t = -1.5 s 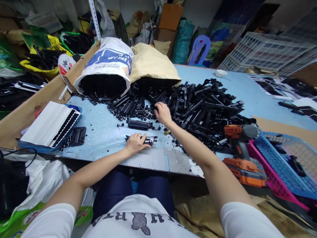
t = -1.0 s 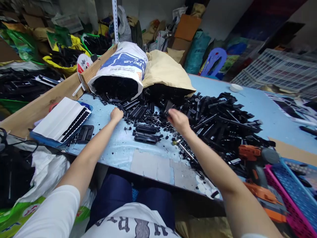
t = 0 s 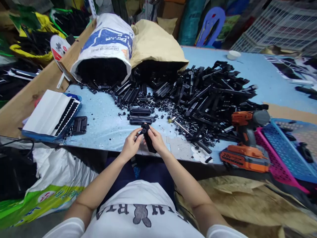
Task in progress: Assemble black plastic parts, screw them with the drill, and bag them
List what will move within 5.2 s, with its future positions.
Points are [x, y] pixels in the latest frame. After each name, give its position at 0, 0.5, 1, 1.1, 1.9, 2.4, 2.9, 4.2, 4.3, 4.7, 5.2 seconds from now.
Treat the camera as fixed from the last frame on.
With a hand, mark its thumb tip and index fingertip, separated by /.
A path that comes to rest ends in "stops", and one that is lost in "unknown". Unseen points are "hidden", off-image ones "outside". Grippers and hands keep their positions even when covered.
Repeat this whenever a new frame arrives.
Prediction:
flat black plastic plate: [150, 140] [149, 137] [146, 142] [146, 142] [140, 139] [137, 142] [135, 143] [141, 135] stops
short black plastic strut: [141, 132] [145, 136] [136, 137] [136, 135] hidden hidden hidden [135, 142] stops
long black plastic arm: hidden hidden hidden hidden [183, 92] [158, 149] [157, 148] [161, 138] stops
left hand: [142, 136]/[143, 130] [144, 138]/[146, 129] [142, 142]/[144, 131] [144, 144]/[151, 138] [142, 142]/[145, 136] [150, 144]/[150, 138] [150, 150]/[148, 137] [120, 113]/[119, 112] [121, 116]/[120, 114] [129, 132]/[128, 130] [132, 137]/[134, 133]
right hand: [148, 130]/[144, 124] [150, 141]/[149, 128] [156, 118]/[155, 112] [169, 102]/[172, 96] [180, 91]/[179, 93] [159, 153]/[160, 149] [158, 149]/[159, 145] [176, 142]/[177, 139] [175, 146]/[176, 142] [171, 138]/[168, 136] [154, 132]/[156, 134]

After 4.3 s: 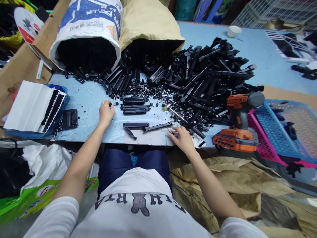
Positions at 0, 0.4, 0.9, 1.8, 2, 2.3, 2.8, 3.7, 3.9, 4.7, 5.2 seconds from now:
flat black plastic plate: [136, 124] [136, 124] [137, 125] [138, 128] [139, 126] [145, 178] [142, 127] [135, 114] stops
short black plastic strut: [130, 133] [130, 133] [131, 134] [136, 136] [136, 136] hidden hidden hidden hidden hidden hidden
long black plastic arm: [158, 126] [158, 126] [158, 126] [152, 126] [153, 129] [161, 186] [151, 128] hidden hidden hidden hidden
flat black plastic plate: hidden hidden hidden hidden hidden hidden hidden [147, 116] [155, 132] [147, 129] [144, 124]
short black plastic strut: hidden hidden hidden hidden hidden hidden hidden [94, 85] [108, 104] [139, 125] [141, 122]
left hand: [113, 107]/[112, 104] [122, 123]/[121, 120] [126, 128]/[128, 124] [146, 132]/[144, 122] [141, 132]/[138, 126] [141, 166]/[139, 164] [147, 136]/[146, 123] [96, 84]/[95, 84] [106, 100]/[106, 99] [139, 128]/[141, 122] [138, 123]/[141, 115]
right hand: [170, 133]/[171, 129] [165, 126]/[163, 124] [148, 121]/[150, 123] [152, 130]/[150, 121] [152, 134]/[160, 128] [168, 180]/[165, 171] [148, 106]/[149, 103] [151, 117]/[157, 102] [155, 136]/[156, 128] [145, 129]/[142, 119] [145, 128]/[146, 114]

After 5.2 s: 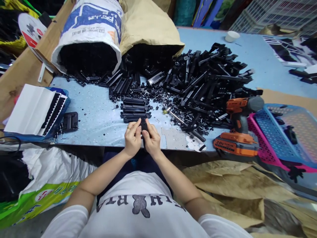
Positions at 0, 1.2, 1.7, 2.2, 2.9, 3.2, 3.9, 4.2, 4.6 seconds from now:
flat black plastic plate: [144, 128] [139, 135] [135, 134] [131, 135] [130, 135] [136, 133] stops
short black plastic strut: [142, 126] [128, 130] hidden hidden hidden [129, 141] stops
long black plastic arm: hidden hidden [184, 113] [154, 141] [152, 137] stops
left hand: [138, 128]/[141, 119] [134, 135]/[136, 126] [139, 137]/[140, 130] [147, 147]/[144, 132] [146, 143]/[144, 133] [117, 107]/[118, 102] [123, 134]/[122, 133] [122, 131]/[120, 129] [125, 132]/[125, 131]
right hand: [145, 132]/[146, 118] [168, 120]/[168, 113] [182, 119]/[183, 115] [155, 144]/[159, 139] [155, 140]/[159, 136] [160, 128]/[160, 125] [155, 124]/[153, 122] [151, 132]/[150, 132] [148, 132]/[146, 130]

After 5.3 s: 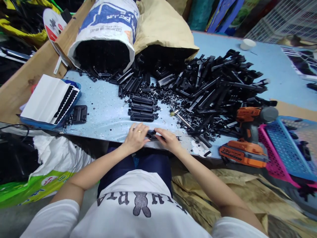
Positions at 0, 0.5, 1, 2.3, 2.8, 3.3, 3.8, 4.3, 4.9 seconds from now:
flat black plastic plate: [146, 134] [143, 134] [141, 133] [145, 133] [143, 131] [144, 136] [150, 184] [143, 128] [140, 123]
long black plastic arm: [158, 136] [159, 135] [169, 140] [169, 140] [169, 140] [164, 144] [191, 209] [155, 132] hidden
left hand: [148, 137]/[147, 128] [154, 141]/[151, 131] [140, 141]/[135, 144] [144, 127]/[146, 123] [148, 133]/[150, 125] [149, 135]/[142, 134] [146, 173]/[146, 176] [150, 136]/[150, 127] [120, 93]/[116, 91]
right hand: [157, 136]/[153, 130] [158, 139]/[154, 132] [146, 140]/[143, 131] [135, 141]/[138, 139] [138, 140]/[141, 141] [158, 143]/[164, 142] [176, 181]/[166, 183] [163, 114]/[162, 112] [163, 83]/[159, 77]

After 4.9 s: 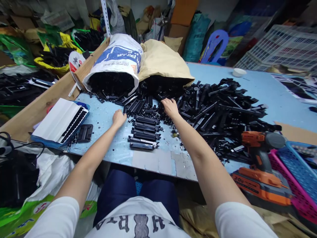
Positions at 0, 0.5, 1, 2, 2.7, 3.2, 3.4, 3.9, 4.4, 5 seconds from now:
flat black plastic plate: [162, 101] [167, 118] [168, 118] [165, 154] [157, 156] [149, 151] [150, 160] [145, 151] [140, 157] [139, 159]
short black plastic strut: hidden [116, 111] [125, 131] [151, 160] [152, 152] [146, 150] [140, 163] hidden hidden hidden
long black plastic arm: hidden hidden hidden hidden hidden hidden hidden [212, 109] [171, 173] [173, 172]
left hand: [125, 114]/[121, 112] [117, 110]/[114, 110] [124, 133]/[127, 131] [150, 165]/[152, 158] [153, 158]/[154, 148] [147, 154]/[148, 145] [142, 160]/[136, 149] [150, 156]/[152, 151] [157, 174]/[153, 156] [154, 166]/[152, 156]
right hand: [165, 106]/[161, 101] [166, 113]/[165, 111] [174, 107]/[158, 109] [164, 160]/[164, 150] [158, 159]/[156, 147] [150, 159]/[150, 146] [174, 133]/[174, 126] [204, 112]/[205, 110] [161, 171]/[163, 165] [163, 165]/[162, 159]

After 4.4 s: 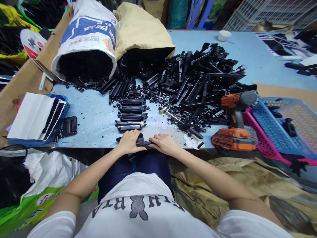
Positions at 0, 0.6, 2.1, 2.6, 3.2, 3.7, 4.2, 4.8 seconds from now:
flat black plastic plate: [129, 138] [128, 140] [134, 139] [134, 139] [135, 139] stops
long black plastic arm: [147, 143] [145, 140] [136, 148] stops
left hand: [146, 149]/[141, 135] [142, 143]/[140, 134] [112, 111]/[117, 105] [115, 110]/[115, 109] [123, 139]/[124, 135] [120, 141]/[125, 137] [131, 147]/[128, 151] [129, 147]/[127, 151]
right hand: [150, 145]/[151, 141] [149, 140]/[149, 135] [148, 108]/[145, 106] [147, 130]/[149, 131] [146, 140]/[144, 140] [149, 144]/[144, 139] [123, 146]/[118, 138] [122, 144]/[118, 139]

